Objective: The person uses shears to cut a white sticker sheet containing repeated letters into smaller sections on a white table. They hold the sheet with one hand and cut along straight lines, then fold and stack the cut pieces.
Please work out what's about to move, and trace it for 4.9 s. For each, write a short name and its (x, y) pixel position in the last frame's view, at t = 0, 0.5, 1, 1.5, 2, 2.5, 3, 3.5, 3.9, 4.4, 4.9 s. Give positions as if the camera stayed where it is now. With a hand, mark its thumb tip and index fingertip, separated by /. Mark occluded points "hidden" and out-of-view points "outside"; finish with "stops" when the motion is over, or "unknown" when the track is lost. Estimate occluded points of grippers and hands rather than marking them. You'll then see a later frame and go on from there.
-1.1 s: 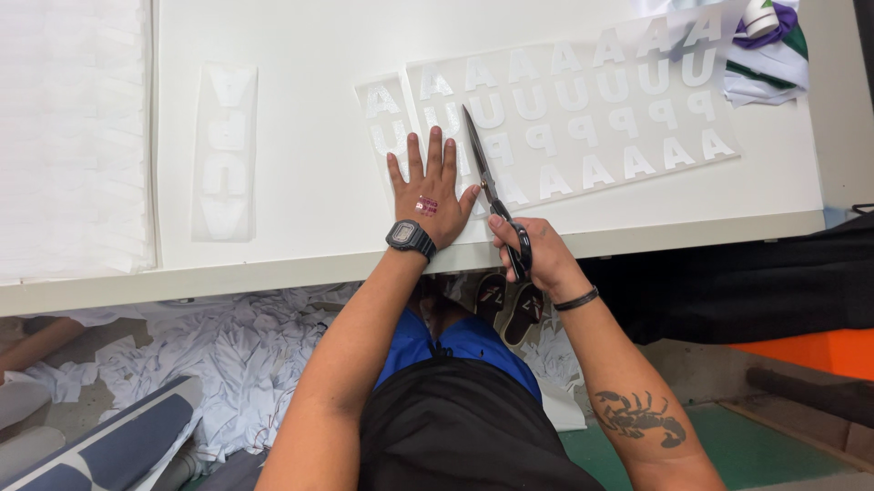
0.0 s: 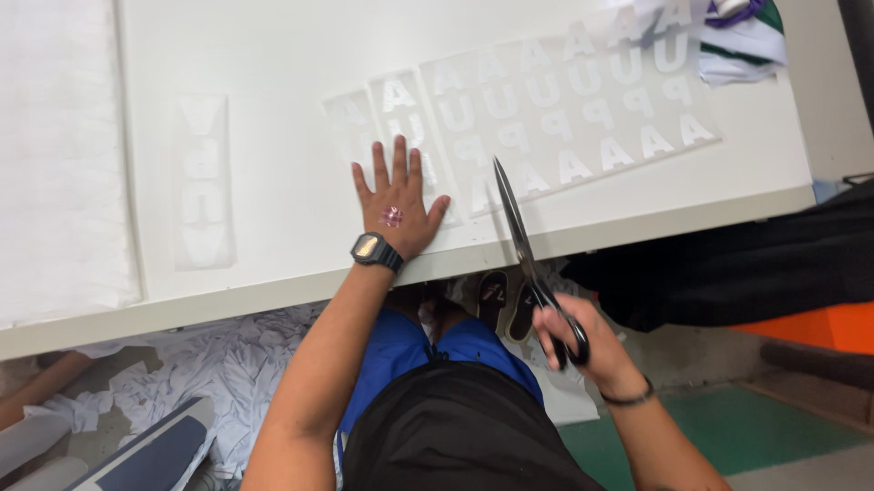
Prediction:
black-handled metal shears: (530, 270) (560, 329) (552, 309) (555, 309) (549, 297) (550, 299) (547, 292) (531, 260) (522, 228) (510, 183) (487, 126)
left hand: (447, 197)/(413, 147) (495, 196)/(469, 145) stops
right hand: (544, 310)/(536, 325) (570, 361)/(567, 382) (558, 341)/(561, 362) (559, 338)/(565, 359) (551, 327)/(564, 350) (551, 331)/(563, 353) (549, 320)/(557, 342) (534, 285)/(539, 310) (524, 250)/(531, 276) (513, 197)/(521, 227) (482, 130)/(491, 166)

